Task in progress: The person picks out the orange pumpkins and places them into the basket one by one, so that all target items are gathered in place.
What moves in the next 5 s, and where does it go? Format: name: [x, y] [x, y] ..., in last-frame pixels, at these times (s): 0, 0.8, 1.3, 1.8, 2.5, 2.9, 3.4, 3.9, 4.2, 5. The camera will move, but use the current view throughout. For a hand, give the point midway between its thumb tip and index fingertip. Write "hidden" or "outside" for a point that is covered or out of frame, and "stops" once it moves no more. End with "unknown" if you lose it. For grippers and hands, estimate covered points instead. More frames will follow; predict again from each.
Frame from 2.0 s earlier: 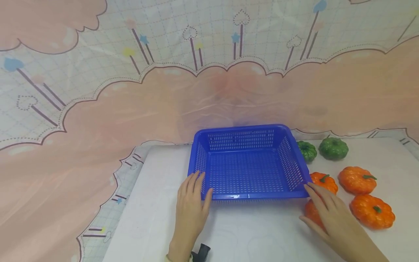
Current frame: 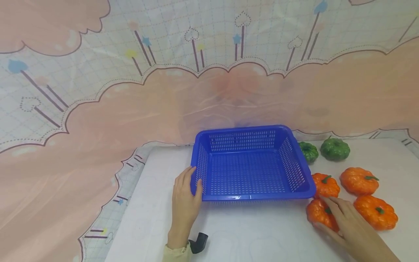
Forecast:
small orange pumpkin: [322, 214] [322, 214] [325, 216] [323, 217] [323, 211] [326, 208] [333, 208] [338, 207] [342, 205] [331, 191]
right hand: [312, 214] [313, 215] [312, 215] [311, 215] [312, 214] [315, 212] [319, 212] [323, 210] [325, 206] [316, 196]

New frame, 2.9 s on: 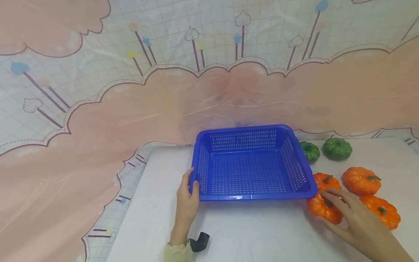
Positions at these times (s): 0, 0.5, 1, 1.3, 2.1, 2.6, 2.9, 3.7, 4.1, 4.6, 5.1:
small orange pumpkin: [325, 208] [330, 206] [335, 204] [338, 201] [329, 190] [320, 182] [313, 179] [297, 171] [291, 170] [285, 170] [274, 169]
right hand: [316, 212] [321, 212] [324, 210] [326, 206] [317, 195] [307, 186] [303, 180] [286, 173] [280, 171] [273, 172] [262, 170]

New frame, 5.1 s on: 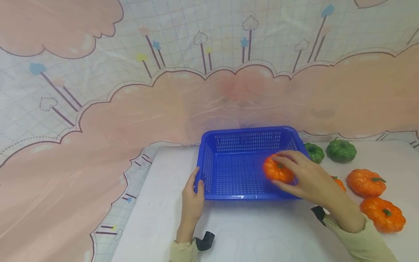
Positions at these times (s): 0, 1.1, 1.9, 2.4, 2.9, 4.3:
small orange pumpkin: [279, 169] [266, 164] [257, 161] [251, 157] [245, 153] [240, 153]
right hand: [267, 170] [256, 166] [246, 163] [242, 159] [235, 155] [230, 154]

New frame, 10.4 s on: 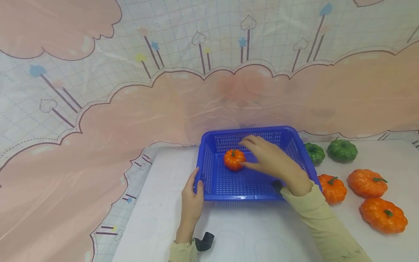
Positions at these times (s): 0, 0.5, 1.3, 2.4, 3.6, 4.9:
right hand: [236, 155] [244, 156] [258, 159] [277, 162] [302, 170] [317, 176]

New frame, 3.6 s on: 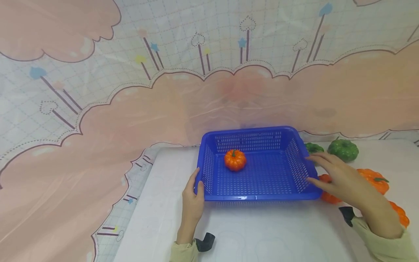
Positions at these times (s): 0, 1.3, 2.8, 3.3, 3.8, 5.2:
small orange pumpkin: [331, 189] [331, 189] [332, 190] [332, 189] [333, 190] [333, 176]
right hand: [302, 170] [318, 176] [318, 185] [317, 186] [318, 187] [323, 173]

